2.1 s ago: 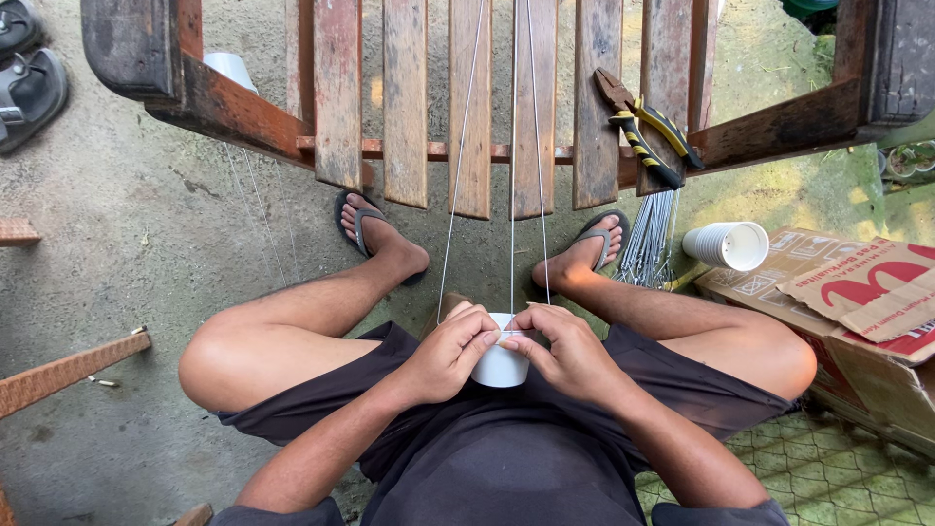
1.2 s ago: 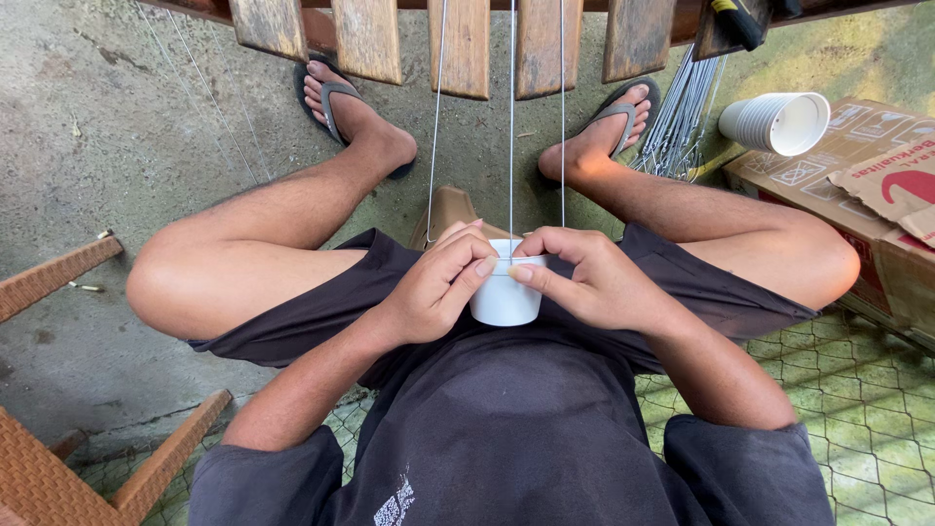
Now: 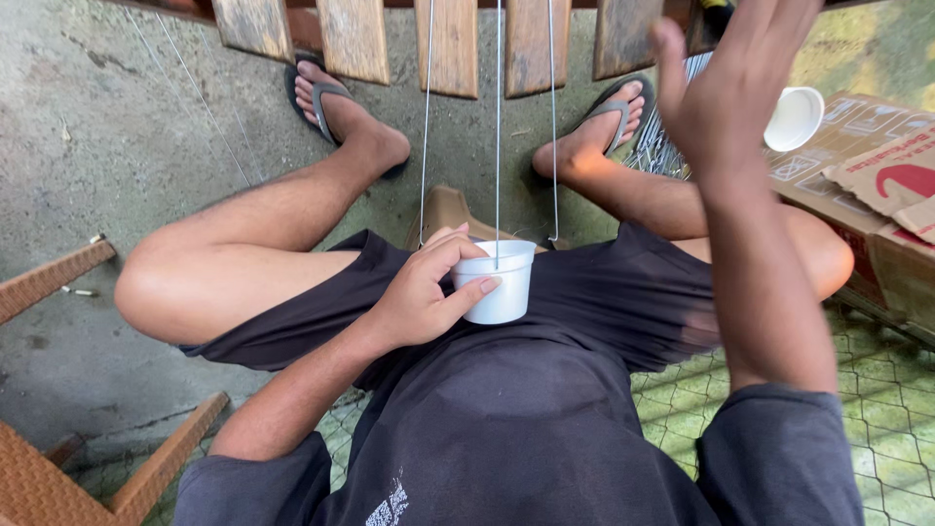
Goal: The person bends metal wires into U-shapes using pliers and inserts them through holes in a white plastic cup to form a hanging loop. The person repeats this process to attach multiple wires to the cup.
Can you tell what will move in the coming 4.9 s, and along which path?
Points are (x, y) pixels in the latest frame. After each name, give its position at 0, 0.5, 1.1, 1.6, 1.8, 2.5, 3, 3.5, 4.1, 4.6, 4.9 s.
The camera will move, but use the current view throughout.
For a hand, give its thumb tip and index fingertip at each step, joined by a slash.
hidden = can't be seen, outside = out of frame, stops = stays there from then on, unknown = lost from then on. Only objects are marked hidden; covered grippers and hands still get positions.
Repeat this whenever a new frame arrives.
yellow and black pliers: (714, 13) outside (580, 241) (572, 235) (570, 236) (569, 240) (564, 247) (566, 255) (567, 261) (568, 266) (565, 268)
three-strand metal wire hanger: (498, 129) (503, 134) (505, 138) (508, 143) (506, 146) (509, 148) (509, 151) (512, 150) (517, 146) (515, 154) (508, 167)
left hand: (490, 286)/(484, 269) (496, 289)/(488, 273) (499, 297)/(493, 279) (496, 299)/(492, 278) (496, 298)/(491, 280) (497, 297)/(490, 286) (497, 298)/(491, 284) (497, 303)/(491, 288) (500, 304)/(494, 290) (499, 309)/(493, 277) (497, 318)/(501, 269)
right hand: (666, 32)/outside (707, 13)/(723, 5) (643, 273)/(586, 244) (616, 272)/(575, 249) (621, 268)/(574, 245) (615, 275)/(568, 256) (636, 270)/(566, 254) (634, 274)/(572, 264) (625, 279)/(572, 267) (627, 283)/(571, 269) (623, 287)/(571, 272)

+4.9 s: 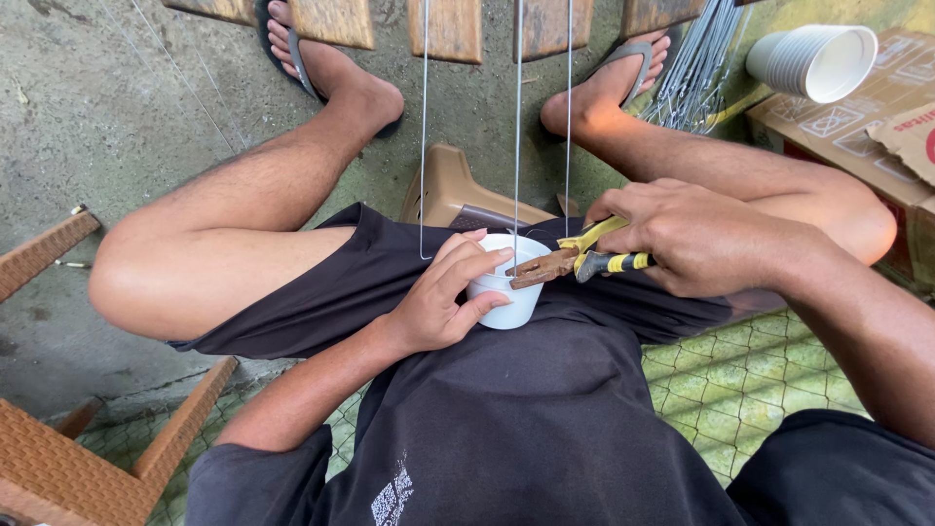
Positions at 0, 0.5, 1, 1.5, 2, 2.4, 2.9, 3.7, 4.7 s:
white plastic cup: (508, 286) (508, 288) (506, 290) (505, 290) (504, 287) (505, 287) (499, 292) (463, 326) (497, 255)
yellow and black pliers: (581, 257) (578, 255) (576, 259) (576, 258) (591, 255) outside outside outside outside
three-strand metal wire hanger: (517, 134) (522, 122) (523, 122) (521, 118) (518, 116) (513, 84) (490, 57) (485, 27) (511, 74)
left hand: (505, 305)/(509, 254) (503, 301)/(513, 256) (502, 304)/(511, 259) (500, 302)/(509, 257) (496, 300)/(499, 248) (503, 281)/(500, 273) (492, 279)/(484, 276) (424, 288)/(434, 297) (427, 183)/(459, 174)
right hand: (644, 272)/(586, 254) (638, 264)/(583, 252) (629, 270)/(581, 258) (634, 267)/(584, 255) (662, 255)/(604, 243) (737, 0)/outside outside (517, 138)/(491, 177) (528, 154)/(523, 198)

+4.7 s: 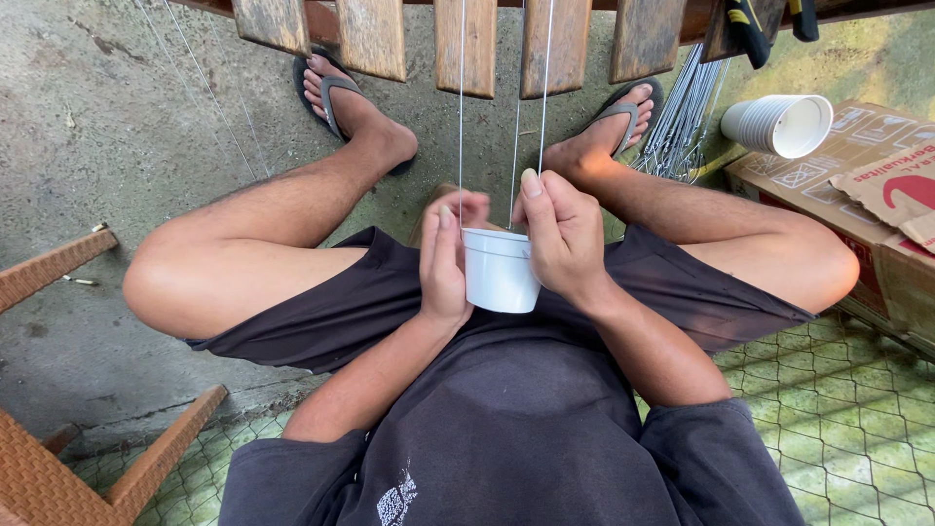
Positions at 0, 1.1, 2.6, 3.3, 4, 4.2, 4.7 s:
white plastic cup: (500, 272) (511, 270) (504, 273) (521, 257) (508, 280) stops
three-strand metal wire hanger: (517, 117) (516, 119) (521, 50) (527, 47) (522, 132) (530, 129) (522, 86)
left hand: (440, 206)/(468, 201) (501, 231)/(497, 238) (524, 262)/(491, 246) (522, 242)/(500, 231) (503, 253)/(500, 253) (500, 252)/(498, 257) (509, 277)/(503, 257)
right hand: (530, 181)/(525, 221) (525, 184)/(521, 213) (511, 174)/(501, 147) (619, 135)/(619, 125) (514, 264)/(510, 243) (513, 261)/(514, 242) (727, 23)/outside

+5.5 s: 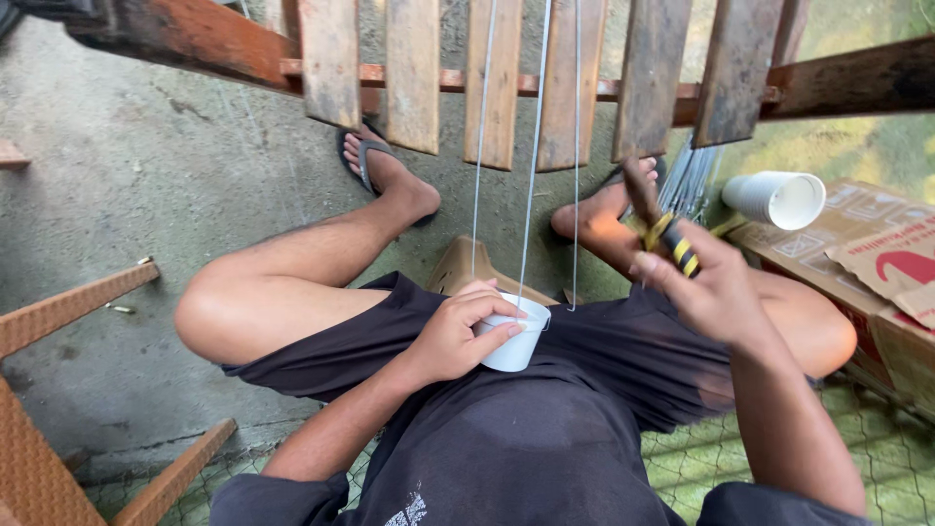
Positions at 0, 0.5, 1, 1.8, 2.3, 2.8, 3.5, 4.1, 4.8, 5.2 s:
white plastic cup: (511, 333) (505, 345) (505, 351) stops
yellow and black pliers: (662, 229) (582, 321) (576, 319) (567, 328) (567, 331) (569, 329) (581, 329) (573, 330) stops
three-strand metal wire hanger: (535, 153) (528, 195) (519, 219) (527, 212) (527, 211) (533, 212) (525, 226) stops
left hand: (515, 330)/(519, 319) (505, 343)/(510, 329) (506, 350)/(509, 329) (510, 354)/(515, 334) (510, 346)/(510, 338) (515, 337)/(510, 336) (511, 332)/(517, 327) stops
right hand: (638, 263)/(642, 247) (596, 349)/(594, 326) (592, 348)/(584, 330) (583, 356)/(594, 349) (577, 358)/(600, 355) (579, 356)/(602, 340) (642, 335)/(587, 317) (626, 343)/(574, 324) (623, 343)/(571, 322) (614, 350)/(565, 328)

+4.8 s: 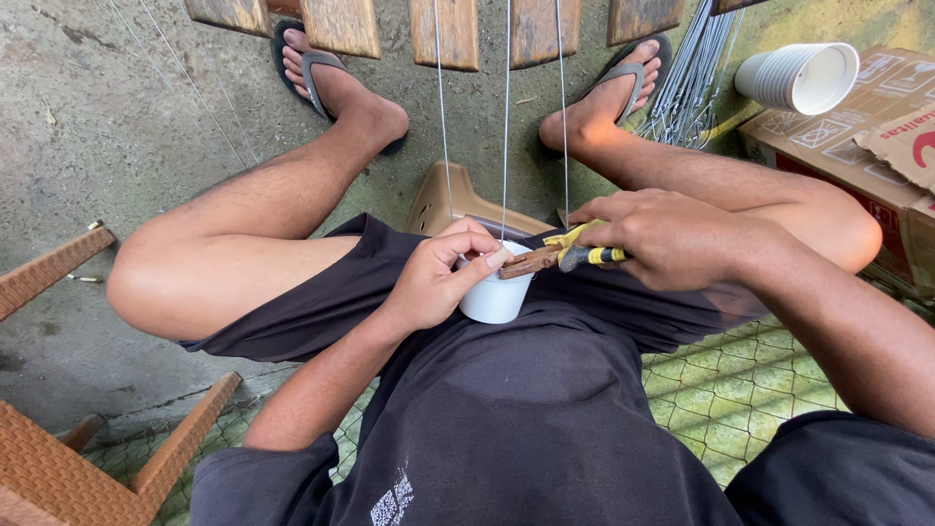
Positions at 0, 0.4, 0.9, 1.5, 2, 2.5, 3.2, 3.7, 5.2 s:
white plastic cup: (495, 286) (496, 286) (497, 286) (496, 285) (497, 286) (497, 287) (497, 286) (497, 282) (499, 265)
yellow and black pliers: (567, 253) (562, 254) (561, 254) (562, 254) (563, 254) (563, 254) (562, 256) (577, 249) outside
three-strand metal wire hanger: (505, 124) (509, 120) (509, 113) (518, 105) (519, 102) (516, 103) (512, 108) (505, 80) outside
left hand: (496, 261)/(505, 257) (497, 260)/(508, 260) (503, 261)/(508, 259) (504, 260)/(510, 260) (504, 261)/(510, 260) (504, 259)/(509, 259) (504, 259)/(508, 260) (502, 253)/(506, 249) (489, 230)/(493, 212)
right hand: (627, 259)/(568, 240) (617, 267)/(561, 248) (611, 269)/(559, 248) (620, 262)/(565, 252) (619, 260)/(567, 254) (622, 268)/(568, 253) (622, 263)/(565, 257) (634, 255)/(580, 240) (537, 121)/(520, 102)

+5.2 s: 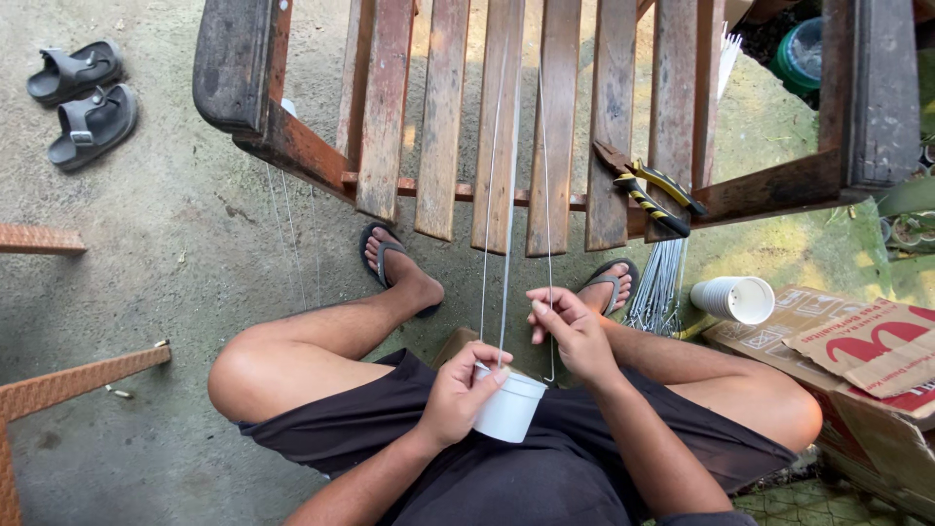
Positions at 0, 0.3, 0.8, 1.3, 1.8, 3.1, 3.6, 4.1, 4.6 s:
white plastic cup: (508, 405) (509, 392) (512, 381) (512, 370) (502, 363) (511, 372) (514, 367) stops
three-strand metal wire hanger: (513, 190) (513, 168) (518, 179) (522, 148) (518, 139) (531, 243) (527, 246) (527, 236) (524, 235)
left hand: (503, 375)/(507, 363) (478, 353)/(487, 343) (480, 332)/(484, 332) (457, 311)/(443, 280) (505, 306)/(514, 254) (495, 347)/(493, 347) (504, 337)/(503, 336) (505, 329)/(502, 329) (507, 327)/(503, 326)
right hand: (540, 307)/(529, 295) (572, 288)/(559, 271) (538, 299)/(528, 281) (537, 314)/(529, 306) (526, 300)/(516, 291) (537, 310)/(540, 321) (527, 323)/(525, 316) (527, 322)/(524, 312) (524, 324)/(529, 324)

